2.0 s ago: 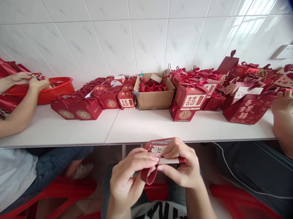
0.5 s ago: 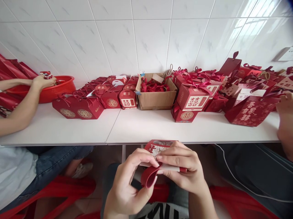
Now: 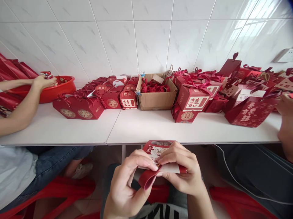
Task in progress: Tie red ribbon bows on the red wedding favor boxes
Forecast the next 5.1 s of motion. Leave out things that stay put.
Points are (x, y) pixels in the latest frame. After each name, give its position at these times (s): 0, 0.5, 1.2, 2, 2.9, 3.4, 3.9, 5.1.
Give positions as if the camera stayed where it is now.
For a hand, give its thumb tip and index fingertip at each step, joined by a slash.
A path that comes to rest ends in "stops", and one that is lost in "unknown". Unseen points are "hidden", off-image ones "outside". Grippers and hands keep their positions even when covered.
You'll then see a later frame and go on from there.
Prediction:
red gift bag with white illustrated flap and loop handle: (159, 156) (160, 153) (162, 150) (252, 118) (251, 108) (249, 98) stops
open cardboard box of ribbons: (157, 94) (157, 94) (157, 94) (157, 94) (157, 94) (157, 94) (155, 94) (154, 87)
left hand: (149, 177)/(151, 168) (153, 174)/(151, 161) (156, 164)/(146, 167) (134, 138)/(133, 134) (142, 138)/(143, 133) (144, 138)/(147, 135) (144, 137)/(144, 133) (152, 115)/(153, 115)
right hand: (157, 174)/(160, 167) (158, 170)/(161, 166) (162, 163)/(164, 162) (258, 114)/(265, 117) (237, 119)/(260, 112) (222, 120)/(254, 112) (147, 117)/(143, 117) (165, 100)/(162, 98)

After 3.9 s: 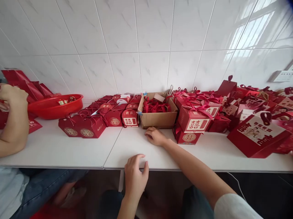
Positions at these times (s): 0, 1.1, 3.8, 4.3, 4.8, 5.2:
open cardboard box of ribbons: (157, 112) (156, 106) (157, 111) stops
small red favor box with cord handle: (92, 126) (92, 126) (92, 126) (92, 126) (104, 132) (132, 139)
red satin ribbon: hidden hidden hidden (198, 179) (223, 167) (218, 167)
left hand: (145, 159)/(146, 155) (155, 135)/(155, 134) unknown
right hand: (149, 136)/(145, 136) (166, 121)/(163, 119) unknown

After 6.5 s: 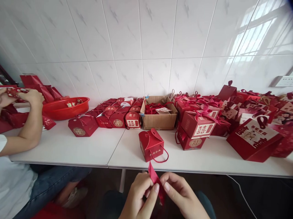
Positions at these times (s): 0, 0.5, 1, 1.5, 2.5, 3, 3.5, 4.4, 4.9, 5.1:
small red favor box with cord handle: (152, 145) (154, 144) (155, 151) stops
red satin ribbon: (156, 179) (179, 161) (180, 153) (183, 153) (184, 153) (184, 154) (180, 153) (174, 157) (171, 159) (171, 159)
left hand: (159, 185)/(160, 194) (150, 140)/(148, 135) (151, 143)/(159, 137) (154, 141)/(159, 138) (156, 139)/(160, 139) (155, 140)/(158, 142) (155, 139)/(160, 140) (154, 138)/(161, 138) (157, 139)/(161, 140) (157, 140)/(161, 142)
right hand: (164, 185)/(161, 192) (182, 162)/(182, 166) (177, 144)/(177, 145) (178, 144)/(178, 145) (176, 141)/(177, 143) (174, 143)/(174, 144) (170, 144)/(171, 146) (167, 142)/(167, 141) (164, 143)/(165, 143) (163, 143)/(163, 143)

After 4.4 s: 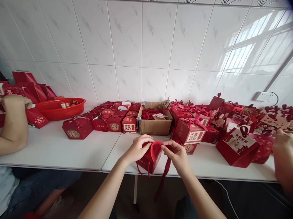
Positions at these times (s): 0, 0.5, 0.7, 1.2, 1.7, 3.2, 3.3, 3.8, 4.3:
red satin ribbon: (168, 161) (165, 163) (166, 164) (160, 155) (161, 135) (158, 150) (158, 149) (153, 144) (151, 145)
left hand: (151, 143)/(156, 143) (153, 144)/(157, 145) (153, 144)/(157, 147) (154, 131)/(157, 134) (145, 145)/(144, 143) (140, 134)/(139, 138) (135, 135)/(134, 139) (114, 147)/(114, 149) (109, 148)/(109, 150)
right hand: (162, 146)/(163, 146) (160, 147)/(160, 147) (159, 147)/(159, 148) (157, 137)/(155, 137) (183, 103)/(180, 107) (146, 137)/(149, 142) (153, 133)/(154, 138) (164, 161)/(163, 163) (174, 156)/(179, 163)

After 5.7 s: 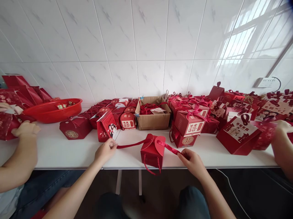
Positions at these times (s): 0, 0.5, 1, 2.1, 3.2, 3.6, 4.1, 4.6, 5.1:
small red favor box with cord handle: (152, 151) (154, 150) (154, 150) (159, 150) stops
red satin ribbon: (153, 142) (154, 144) (159, 140) (160, 140) (160, 137) (162, 132) (161, 131) (163, 132) (163, 122)
left hand: (116, 144)/(115, 146) (137, 147)/(135, 165) (137, 142)/(143, 144) (127, 147)/(120, 154) (128, 95)/(131, 101) (150, 102)/(148, 98) (153, 100)/(151, 95) (154, 99)/(142, 100) (162, 102)/(154, 95)
right hand: (177, 153)/(183, 158) (165, 164)/(162, 157) (176, 151)/(175, 147) (188, 140)/(186, 146) (183, 107)/(189, 109) (169, 97)/(169, 104) (168, 94)/(166, 101) (168, 94)/(166, 101) (161, 101)/(162, 105)

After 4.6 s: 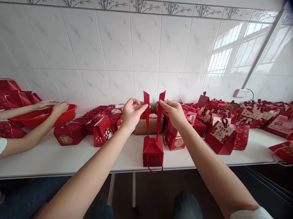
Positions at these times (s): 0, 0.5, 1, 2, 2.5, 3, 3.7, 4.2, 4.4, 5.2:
red satin ribbon: (157, 133) (157, 125) (155, 123) (152, 123) (154, 118) (155, 132) (155, 144) stops
left hand: (149, 105)/(139, 106) (156, 107)/(149, 102) (153, 114)/(153, 118) (152, 121)/(150, 119) (142, 115)/(143, 115) (125, 124)/(124, 124) (125, 147)/(126, 143) (151, 143)/(152, 139) (152, 144)/(151, 139) (147, 144)/(145, 142)
right hand: (160, 101)/(159, 106) (154, 107)/(155, 109) (157, 108)/(157, 115) (157, 120)/(153, 121) (165, 118)/(166, 128) (182, 131)/(186, 139) (190, 147)/(191, 145) (157, 148)/(161, 146) (157, 148)/(162, 147) (164, 144)/(170, 155)

